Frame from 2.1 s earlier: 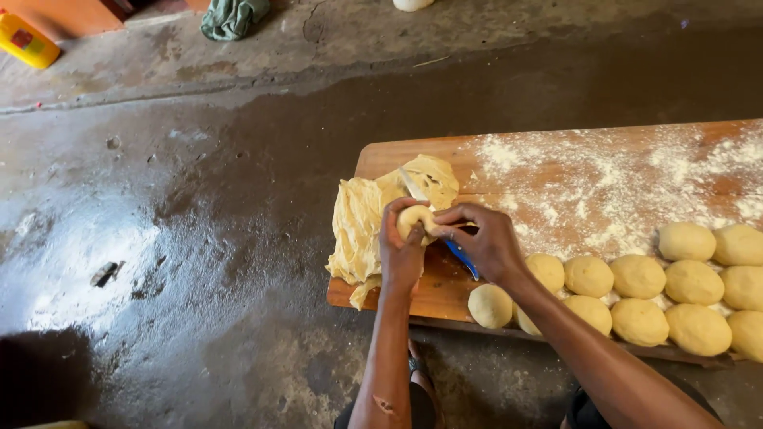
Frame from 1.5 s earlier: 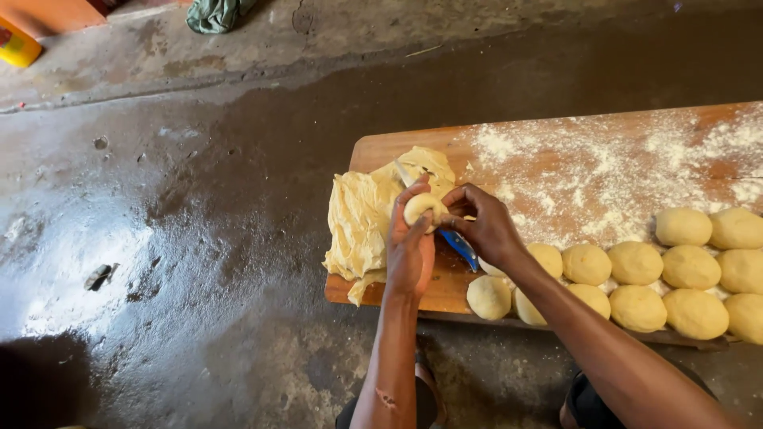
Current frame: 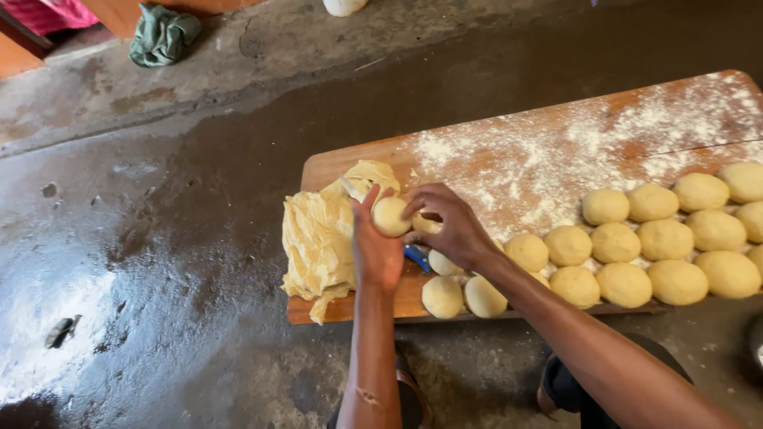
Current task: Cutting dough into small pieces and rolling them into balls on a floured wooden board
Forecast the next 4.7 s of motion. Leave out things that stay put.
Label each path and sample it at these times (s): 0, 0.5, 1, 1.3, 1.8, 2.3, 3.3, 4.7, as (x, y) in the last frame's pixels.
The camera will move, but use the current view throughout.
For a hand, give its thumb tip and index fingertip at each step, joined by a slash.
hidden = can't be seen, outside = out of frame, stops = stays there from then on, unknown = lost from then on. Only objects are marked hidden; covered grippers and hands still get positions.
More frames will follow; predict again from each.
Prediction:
blue-handled knife: (408, 249) (408, 249) (408, 249) (408, 249) (408, 249) (380, 227) (372, 286) (390, 226)
dough ball: (392, 216) (477, 196) (562, 205) (589, 200) (575, 206) (563, 210) stops
dough ball: hidden hidden hidden hidden hidden hidden (320, 276) (380, 253)
left hand: (351, 203)/(377, 187) (474, 203)/(459, 183) (565, 213)/(548, 193) (489, 244)/(481, 220) (446, 223)/(442, 216) (383, 292)/(346, 252) (308, 298)/(302, 255) (358, 228)/(368, 217)
right hand: (397, 238)/(403, 211) (477, 207)/(482, 175) (502, 231)/(493, 229) (504, 223)/(497, 221) (465, 200)/(464, 194) (380, 250)/(391, 227) (375, 319)/(388, 295) (391, 254)/(382, 237)

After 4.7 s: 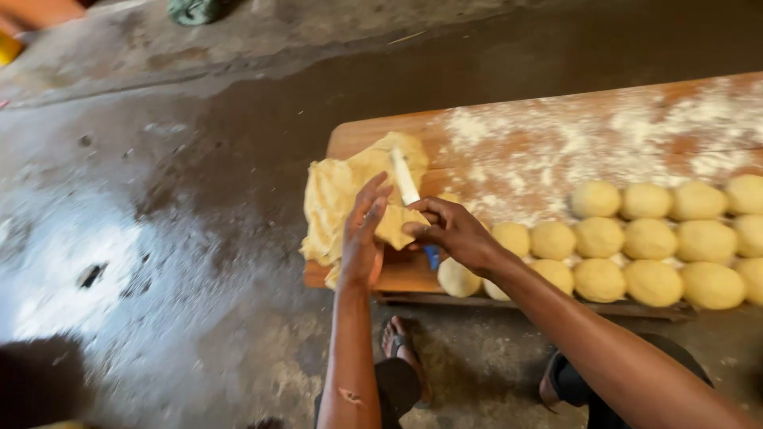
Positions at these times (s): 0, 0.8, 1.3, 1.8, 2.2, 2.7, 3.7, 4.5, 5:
dough ball: (399, 225) (471, 185) (483, 187) (510, 173) (484, 174) (492, 182) (470, 180) (480, 181) (477, 181)
left hand: (381, 198)/(391, 189) (466, 189)/(471, 153) (478, 193)/(469, 137) (506, 169)/(508, 144) (483, 181)/(481, 141) (507, 185)/(492, 162) (471, 188)/(471, 159) (486, 183)/(478, 161) (481, 183)/(479, 157)
right hand: (410, 228)/(402, 210) (475, 204)/(483, 183) (505, 198)/(504, 192) (509, 191)/(524, 169) (498, 196)/(496, 175) (490, 183)/(506, 164) (480, 193)/(490, 162) (485, 189)/(495, 172) (481, 194)/(489, 178)

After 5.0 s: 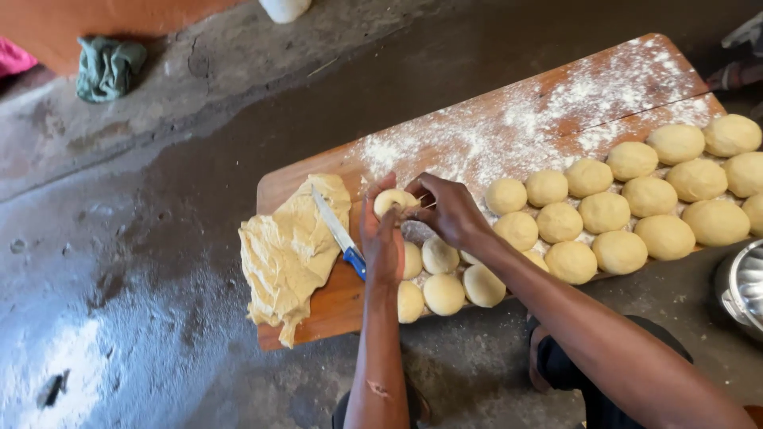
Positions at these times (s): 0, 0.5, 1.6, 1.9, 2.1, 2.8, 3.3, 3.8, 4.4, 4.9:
dough ball: (395, 203) (381, 211) (315, 241) (339, 230) (370, 211) (361, 221) (289, 247) (309, 247) (360, 216) (399, 195)
left hand: (397, 205)/(389, 181) (398, 209)/(384, 193) (326, 235)/(324, 219) (349, 232)/(349, 218) (375, 220)/(368, 197) (377, 225)/(362, 202) (300, 243)/(288, 227) (319, 243)/(317, 224) (360, 214)/(349, 192) (399, 199)/(388, 173)
right hand: (403, 214)/(407, 197) (406, 213)/(405, 206) (338, 224)/(330, 219) (363, 239)/(365, 218) (377, 219)/(379, 197) (367, 221)/(372, 215) (330, 239)/(327, 228) (337, 234)/(346, 223) (382, 215)/(383, 202) (409, 202)/(411, 182)

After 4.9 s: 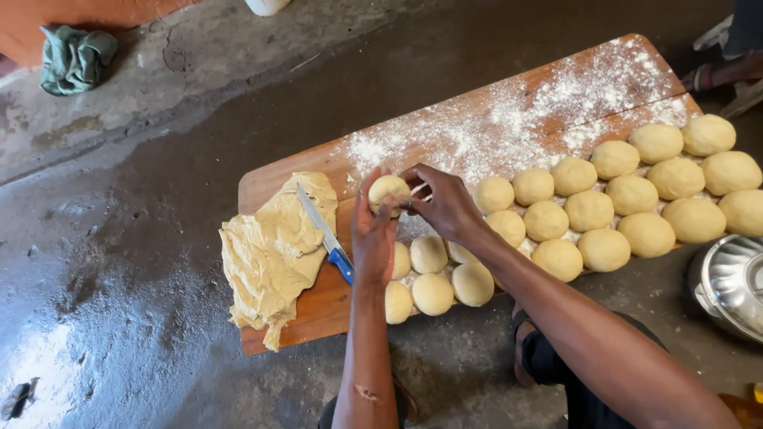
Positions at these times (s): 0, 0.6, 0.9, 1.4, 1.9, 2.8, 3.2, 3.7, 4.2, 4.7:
blue-handled knife: (327, 235) (327, 235) (327, 235) (327, 235) (327, 235) (272, 284) (239, 330) (281, 330) (267, 336) (274, 265)
dough ball: (389, 194) (383, 196) (425, 205) (457, 207) (451, 207) stops
dough ball: hidden hidden hidden hidden hidden hidden (277, 317) (273, 319) (270, 326) (286, 293)
left hand: (388, 198)/(377, 171) (373, 197)/(375, 178) (418, 206)/(409, 191) (450, 206)/(443, 195) (414, 204)/(409, 193) (275, 292)/(252, 292) (283, 318)/(265, 313) (297, 324)/(252, 310) (280, 332)/(252, 329) (295, 294)/(277, 271)
right hand: (398, 200)/(400, 180) (384, 206)/(391, 174) (436, 172)/(437, 143) (480, 139)/(482, 133) (432, 172)/(431, 167) (326, 274)/(330, 258) (298, 324)/(298, 302) (330, 331)/(336, 307) (300, 335)/(314, 323) (296, 279)/(292, 261)

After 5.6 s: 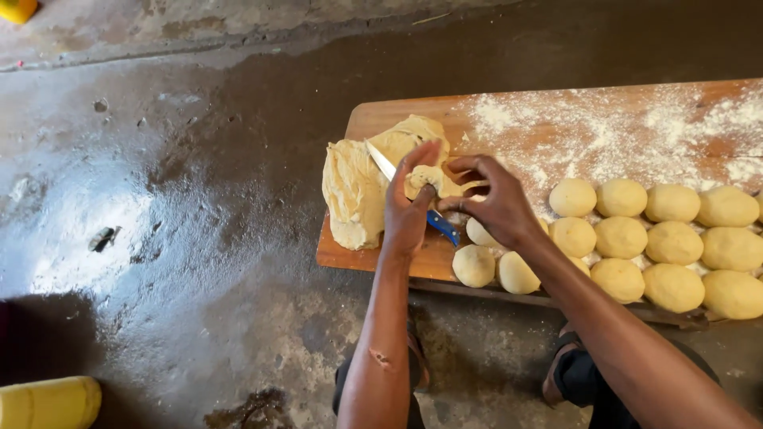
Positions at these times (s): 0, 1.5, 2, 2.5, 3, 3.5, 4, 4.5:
dough ball: (426, 182) (443, 173) (445, 172) (469, 182) (447, 176) (415, 178) (377, 177) (405, 185)
left hand: (429, 192)/(426, 140) (443, 179)/(448, 152) (449, 175)/(437, 156) (480, 182)/(460, 161) (455, 175)/(438, 156) (430, 181)/(419, 158) (379, 174)/(369, 159) (404, 186)/(412, 169)
right hand: (438, 204)/(450, 164) (460, 188)/(468, 174) (463, 189)/(458, 168) (469, 182)/(476, 161) (451, 177)/(459, 159) (435, 186)/(440, 177) (443, 183)/(429, 157) (422, 188)/(426, 177)

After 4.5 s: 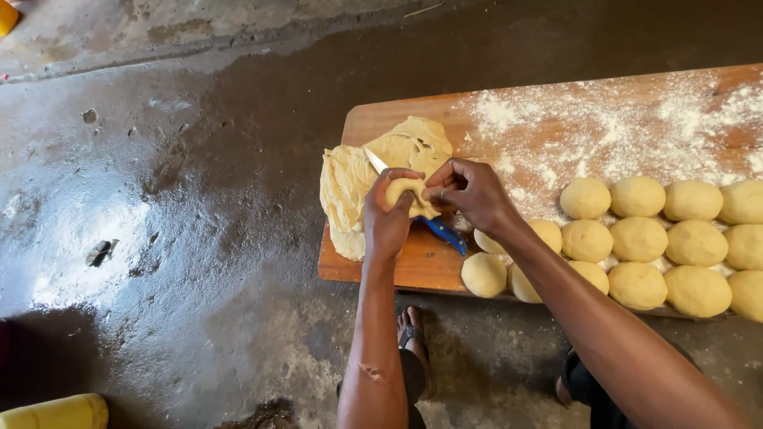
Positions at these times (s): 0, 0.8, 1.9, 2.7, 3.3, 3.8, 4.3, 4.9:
blue-handled knife: (422, 217) (422, 217) (422, 217) (422, 217) (422, 217) (422, 217) (422, 217) (497, 153)
dough ball: (409, 194) (435, 178) (461, 180) (488, 167) (543, 198) (549, 199) stops
left hand: (408, 195)/(415, 177) (439, 184)/(430, 156) (466, 180)/(461, 155) (476, 167)/(467, 146) (530, 199)/(524, 179) (514, 188)/(505, 172) (428, 191)/(424, 173) (410, 180)/(404, 170)
right hand: (427, 197)/(430, 184) (438, 186)/(444, 166) (468, 194)/(470, 169) (485, 180)/(499, 150) (594, 144)/(600, 130) (585, 142)/(586, 138) (472, 205)/(474, 198) (466, 185)/(477, 169)

